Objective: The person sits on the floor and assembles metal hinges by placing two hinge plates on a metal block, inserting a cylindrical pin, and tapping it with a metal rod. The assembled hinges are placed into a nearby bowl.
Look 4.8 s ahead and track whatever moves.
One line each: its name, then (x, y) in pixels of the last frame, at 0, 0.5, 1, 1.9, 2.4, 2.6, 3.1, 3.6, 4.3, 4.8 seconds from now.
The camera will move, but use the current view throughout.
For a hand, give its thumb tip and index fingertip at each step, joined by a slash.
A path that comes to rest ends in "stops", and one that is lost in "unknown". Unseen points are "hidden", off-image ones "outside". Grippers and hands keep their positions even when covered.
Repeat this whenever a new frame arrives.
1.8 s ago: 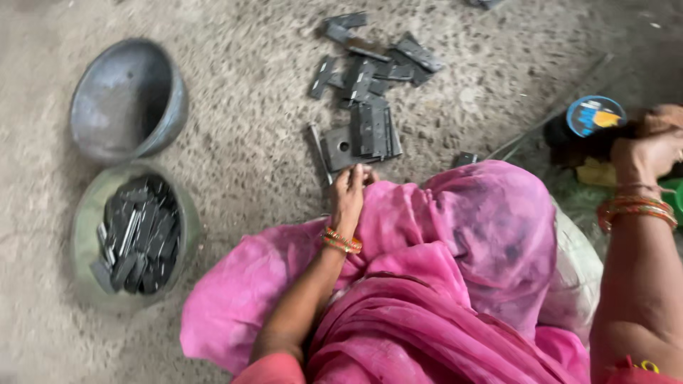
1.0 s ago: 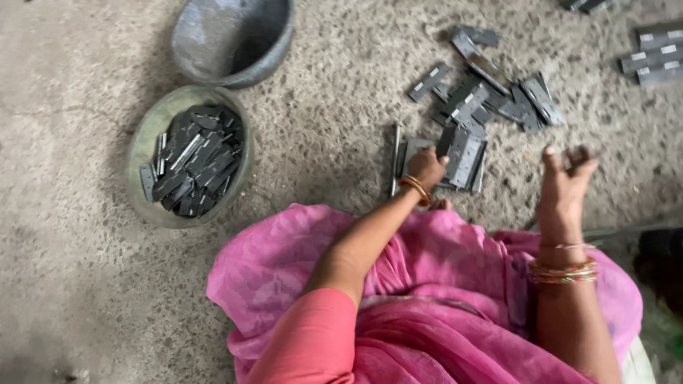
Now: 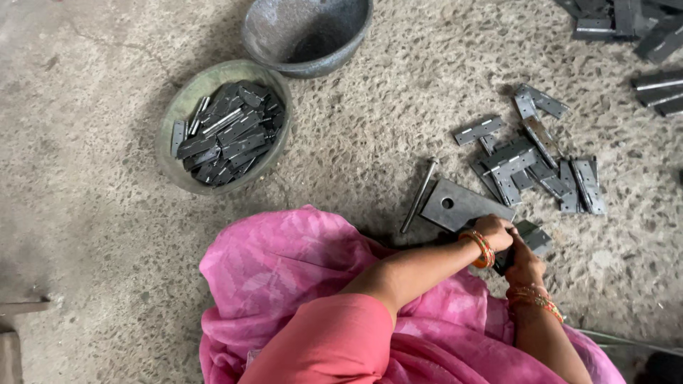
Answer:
long steel bolt rod: (419, 196) (419, 196) (419, 196) (407, 187) (475, 184) (488, 221) (516, 200) (512, 180) (490, 213) (492, 214)
stack of metal hinges: (525, 241) (512, 209) (494, 214) (495, 214) (495, 215) (496, 215) (500, 217) stops
left hand: (516, 234)/(519, 229) (489, 208)/(500, 188) (474, 218)/(488, 188) (407, 205)/(403, 202) (466, 209)/(468, 191) (466, 233)/(472, 214) (478, 223)/(485, 201) (470, 214)/(474, 192) (466, 226)/(468, 211) (469, 228)/(471, 213)
right hand: (513, 224)/(509, 234) (492, 211)/(508, 201) (476, 219)/(489, 203) (477, 216)/(489, 204) stops

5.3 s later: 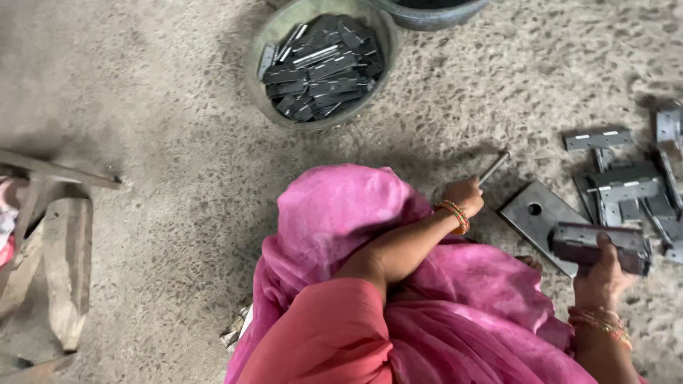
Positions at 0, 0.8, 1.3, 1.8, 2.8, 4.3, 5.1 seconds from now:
long steel bolt rod: (489, 173) (497, 191) stops
stack of metal hinges: (600, 247) (527, 225) (360, 45) (360, 75) stops
grey metal hinge: hidden hidden hidden (634, 183) (598, 171) outside (662, 264)
left hand: (484, 191)/(477, 184) (514, 260)/(523, 244) (378, 70)/(356, 58) (515, 166)/(517, 155) (581, 166)/(579, 165) (571, 210)/(576, 204) (600, 244)/(609, 230)
right hand: (601, 234)/(612, 230) (544, 231)/(549, 216) outside outside outside outside (630, 238)/(632, 241)

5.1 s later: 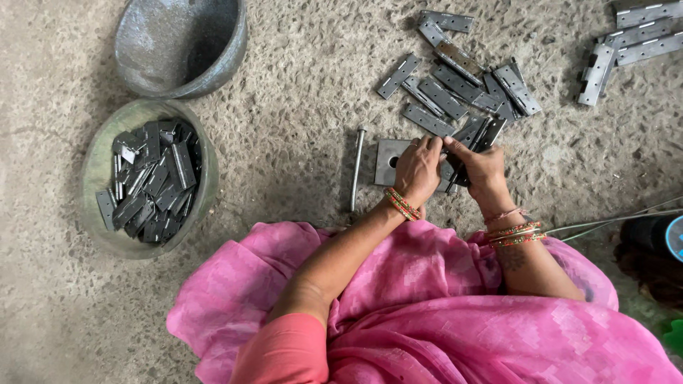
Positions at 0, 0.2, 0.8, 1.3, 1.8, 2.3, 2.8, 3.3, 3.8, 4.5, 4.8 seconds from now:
grey metal hinge: (475, 147) (477, 146) (472, 144) (469, 145) (537, 142) (530, 140) (515, 141) (488, 149) (474, 151) (450, 162) (454, 154)
grey metal hinge: (428, 121) (428, 121) (428, 121) (428, 121) (428, 121) (427, 122) (386, 96) (405, 136) (434, 161) (406, 154) (445, 153)
left hand: (441, 157)/(437, 143) (444, 153)/(440, 147) (418, 146)/(418, 147) (449, 144)/(451, 140) (412, 131)/(419, 128) (417, 129)/(420, 112) (390, 115)/(385, 108) (403, 152)/(396, 141) (440, 159)/(443, 149) (409, 155)/(409, 152) (410, 168)/(411, 160)
right hand: (449, 141)/(454, 140) (452, 140)/(458, 139) (450, 149)/(452, 142) (486, 124)/(462, 129) (543, 123)/(544, 117) (532, 126)/(533, 121) (516, 127)/(515, 121) (482, 134)/(479, 129) (452, 140)/(461, 136) (454, 136)/(437, 146) (443, 143)/(445, 136)

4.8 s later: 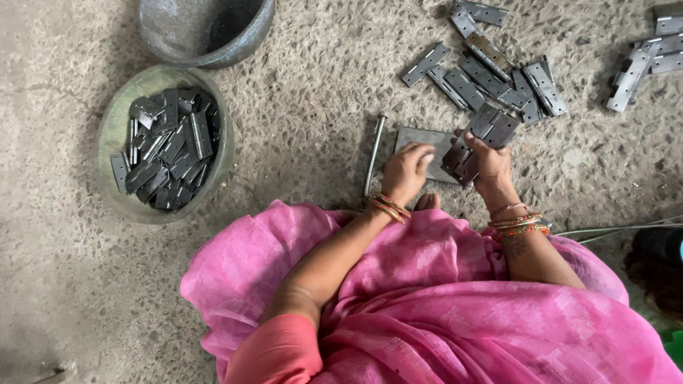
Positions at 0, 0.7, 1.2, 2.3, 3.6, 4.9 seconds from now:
long steel bolt rod: (375, 155) (368, 146) (381, 114) (458, 138) (374, 134) (373, 159)
grey metal hinge: (479, 146) (460, 149) (457, 150) (461, 153) (471, 144) (190, 105)
grey metal hinge: (482, 139) (460, 148) (458, 149) (461, 152) (451, 149) (153, 125)
left hand: (431, 157)/(432, 149) (372, 160)/(362, 160) (386, 144)/(384, 117) (427, 171)/(425, 158) (389, 161)/(380, 156) (217, 109)/(223, 106)
right hand: (468, 135)/(470, 128) (441, 157)/(445, 145) (439, 158)/(441, 146) (441, 157)/(444, 147) (464, 139)/(472, 131) (449, 142)/(447, 125)

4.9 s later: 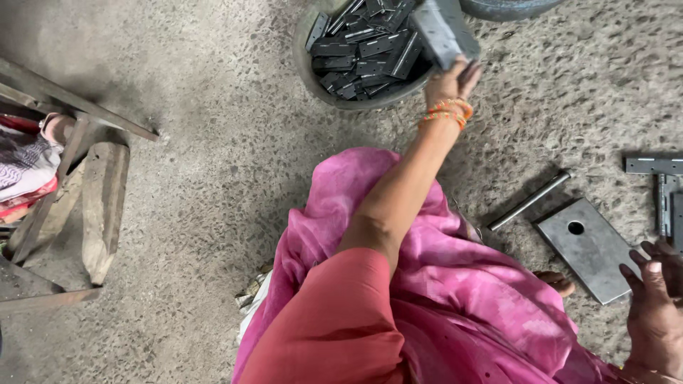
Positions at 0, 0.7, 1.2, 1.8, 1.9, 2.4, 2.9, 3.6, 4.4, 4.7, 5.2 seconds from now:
grey metal hinge: (653, 165) (653, 165) (668, 167) (587, 173) (585, 171) (578, 210) (597, 273) (589, 273) outside outside (655, 302)
grey metal hinge: (665, 205) (665, 205) (665, 205) (665, 205) (665, 205) (665, 205) (665, 205) (665, 205) (670, 199) (642, 205) (634, 185)
grey metal hinge: outside outside outside outside outside outside outside outside outside (679, 241) (642, 222)
left hand: (462, 54)/(466, 55) (558, 195)/(558, 197) (670, 165)/(670, 159) (611, 169)/(599, 177) (611, 164)/(607, 175) (569, 227)/(570, 214) (574, 290)/(573, 269) (576, 267)/(580, 262) (656, 242)/outside (654, 233)/outside (629, 189)/(618, 186)
right hand: (652, 267)/(660, 249) outside outside outside outside (645, 285)/(642, 276) (617, 273)/(604, 271) (614, 283)/(613, 275) outside outside (677, 296)/outside

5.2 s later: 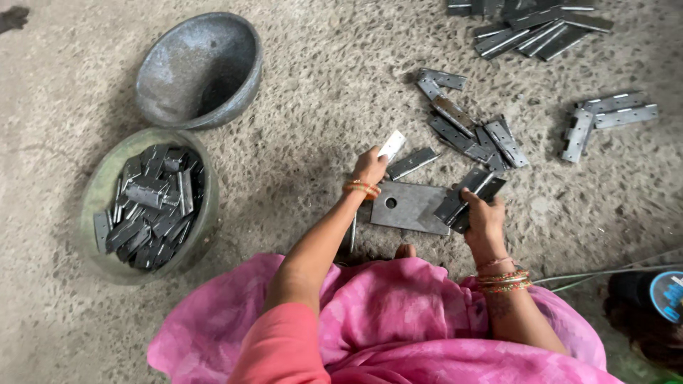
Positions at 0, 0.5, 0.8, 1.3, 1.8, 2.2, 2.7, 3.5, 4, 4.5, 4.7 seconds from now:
grey metal hinge: (470, 198) (468, 211) (451, 217) (446, 219) (439, 218) (473, 205) (501, 197) (452, 207) (432, 213) stops
grey metal hinge: (391, 146) (399, 178) (404, 189) (432, 202) (426, 198) (470, 197) (499, 193) (453, 205) (432, 210) stops
grey metal hinge: (412, 163) (412, 163) (412, 163) (412, 163) (412, 163) (412, 163) (419, 159) (384, 141) (383, 186) (423, 198) (431, 204)
left hand: (388, 152)/(384, 154) (398, 193)/(388, 185) (402, 201)/(394, 193) (433, 216)/(420, 211) (422, 205)/(413, 197) (410, 190)/(405, 188) (409, 156)/(407, 151) (385, 159)/(377, 150) (383, 202)/(373, 186) (416, 220)/(408, 209) (430, 222)/(414, 214)
right hand: (465, 190)/(470, 185) (461, 201)/(465, 195) (445, 202)/(449, 201) (438, 199)/(437, 202) (452, 189)/(434, 197) (468, 189)/(472, 187) (498, 185)/(504, 181) (449, 196)/(450, 194) (439, 211)/(453, 193) (440, 195)/(436, 199) (431, 199)/(431, 198)

